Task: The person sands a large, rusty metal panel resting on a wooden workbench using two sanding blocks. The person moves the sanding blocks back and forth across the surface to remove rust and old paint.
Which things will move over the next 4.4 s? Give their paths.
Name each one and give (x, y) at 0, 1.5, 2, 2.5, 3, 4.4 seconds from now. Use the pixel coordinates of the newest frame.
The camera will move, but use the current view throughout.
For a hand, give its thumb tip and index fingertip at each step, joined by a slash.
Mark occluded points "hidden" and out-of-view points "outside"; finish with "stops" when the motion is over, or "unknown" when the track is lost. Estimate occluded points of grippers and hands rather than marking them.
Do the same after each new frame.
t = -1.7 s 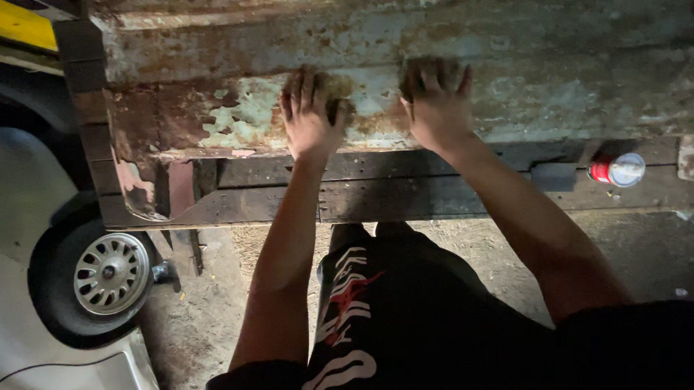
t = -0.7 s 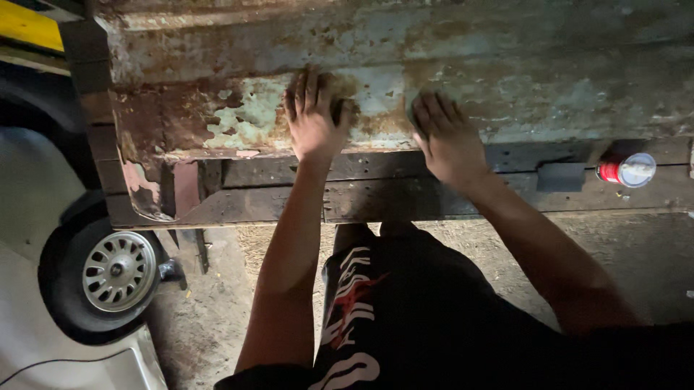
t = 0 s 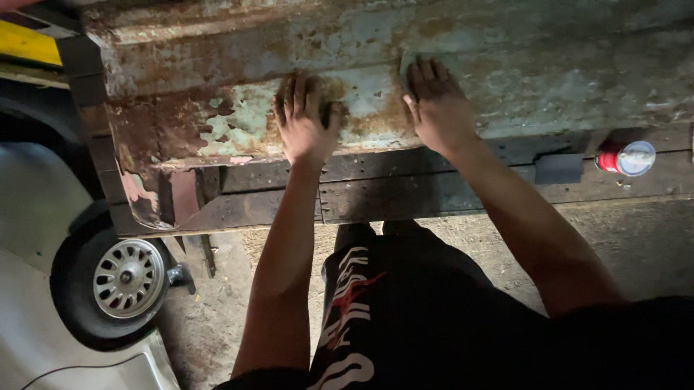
green sanding pad: (422, 75) (425, 131) (416, 114) (440, 85) (407, 78) (424, 130)
right hand: (405, 97)/(414, 69) (408, 155)/(413, 124) (403, 136)/(401, 104) (424, 110)/(429, 75) (386, 103)/(394, 73) (411, 155)/(411, 123)

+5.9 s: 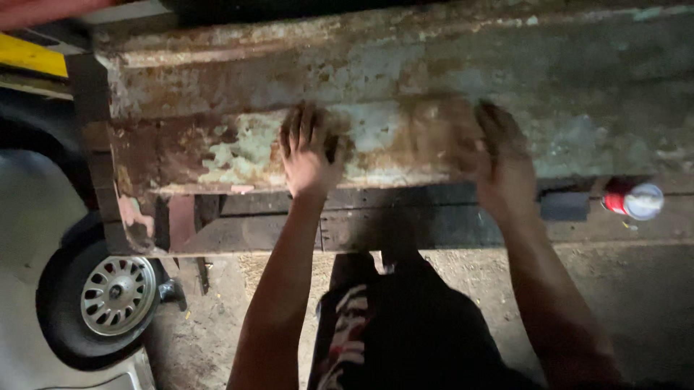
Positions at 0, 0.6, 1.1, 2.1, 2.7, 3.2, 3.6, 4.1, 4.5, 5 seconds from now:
green sanding pad: (496, 127) (490, 113) (425, 127) (403, 166) (419, 161) (403, 152) (394, 176) (399, 170) stops
left hand: (341, 140)/(321, 110) (334, 150)/(320, 120) (336, 149)/(321, 117) (327, 142)/(315, 115) (332, 142)/(316, 117) (335, 144)/(316, 116) (338, 143)/(317, 116) (329, 144)/(314, 121) stops
right hand: (478, 141)/(479, 111) (481, 133)/(483, 113) (407, 141)/(412, 145) (392, 179)/(393, 171) (403, 178)/(402, 152) (386, 170)/(384, 145) (390, 198)/(379, 172) (394, 198)/(389, 169) (403, 202)/(391, 168) (399, 195)/(388, 165)

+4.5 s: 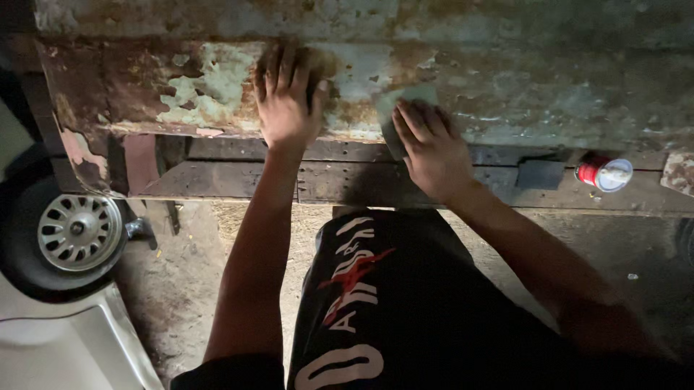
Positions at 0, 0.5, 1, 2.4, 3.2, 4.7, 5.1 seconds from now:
green sanding pad: (408, 112) (407, 114) (407, 113) (399, 95) (397, 103) (398, 92) (392, 72)
right hand: (405, 153)/(397, 111) (401, 144)/(393, 108) (402, 146)/(392, 103) (391, 129)/(389, 86) (378, 129)/(394, 91) (382, 116)/(393, 76) (388, 102)/(393, 64)

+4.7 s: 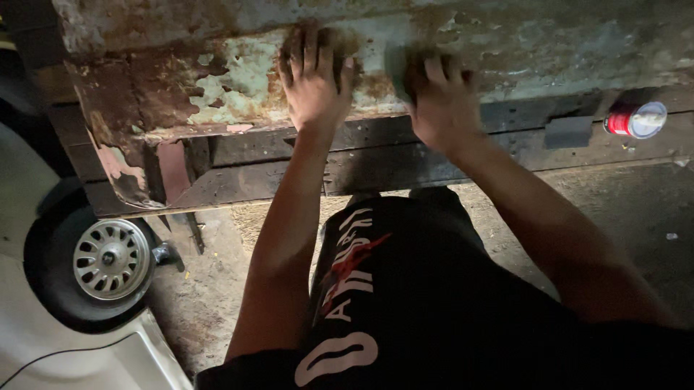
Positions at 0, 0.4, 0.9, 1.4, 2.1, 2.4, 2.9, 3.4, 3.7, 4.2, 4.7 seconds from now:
green sanding pad: (419, 70) (411, 52) (421, 68) (428, 73) (435, 10) (436, 63) (434, 59) (420, 58) (417, 13) (415, 13) (405, 24)
right hand: (404, 97)/(413, 56) (408, 84)/(412, 43) (419, 99)/(419, 53) (420, 98)/(430, 56) (418, 36)/(437, 7) (417, 88)/(437, 47) (416, 83)/(432, 42) (410, 82)/(415, 45) (397, 33)/(404, 3) (399, 41)/(407, 9) (393, 52)/(397, 6)

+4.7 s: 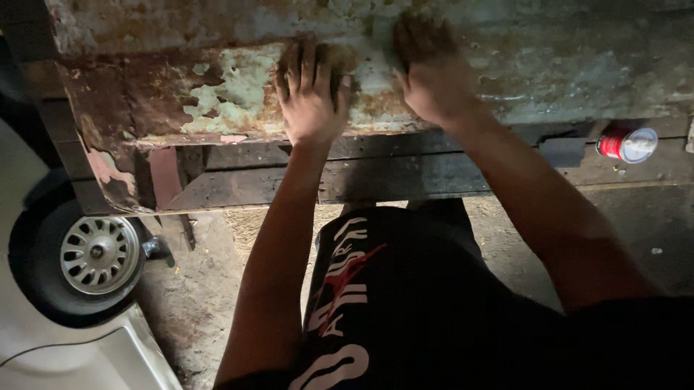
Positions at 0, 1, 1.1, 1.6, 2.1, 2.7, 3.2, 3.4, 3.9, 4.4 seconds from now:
green sanding pad: (404, 41) (400, 35) (401, 34) (424, 29) (443, 27) (455, 32) (451, 32) (454, 67) (451, 50) (426, 30)
left hand: (342, 79)/(327, 54) (343, 76)/(324, 46) stops
right hand: (392, 68)/(397, 24) (398, 77)/(400, 39) (390, 63)/(392, 22) (410, 59)/(423, 9) (423, 61)/(438, 19) (430, 60)/(453, 14) (434, 60)/(448, 30) (439, 105)/(452, 54) (431, 83)/(451, 33) (412, 58)/(421, 15)

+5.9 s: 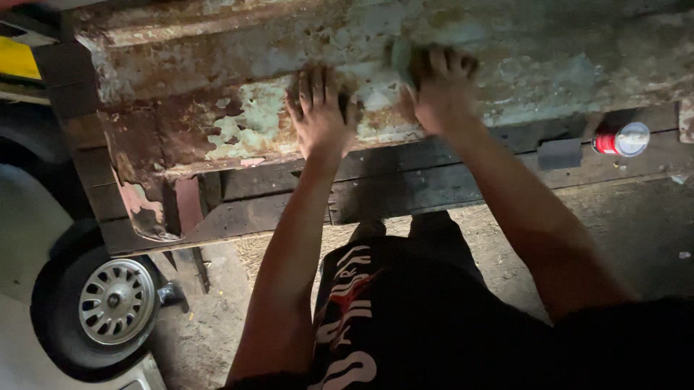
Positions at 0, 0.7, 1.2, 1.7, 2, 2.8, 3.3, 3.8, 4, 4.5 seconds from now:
green sanding pad: (421, 62) (431, 63) (428, 69) (429, 77) (433, 100) (432, 105) (442, 130) (433, 133) (433, 91) (446, 107)
left hand: (354, 102)/(327, 66) (351, 87)/(328, 51) (348, 90)/(325, 55) (350, 92)/(327, 59) (349, 88)/(326, 56) (352, 87)/(326, 55) (353, 85)/(330, 57) (352, 86)/(331, 57) (351, 86)/(330, 56) (353, 83)/(332, 50)
right hand: (409, 85)/(419, 51) (421, 84)/(431, 53) (416, 95)/(424, 59) (417, 102)/(431, 69) (420, 123)/(430, 90) (429, 132)/(432, 89) (444, 152)/(445, 114) (435, 152)/(436, 115) (426, 112)/(437, 77) (441, 131)/(449, 85)

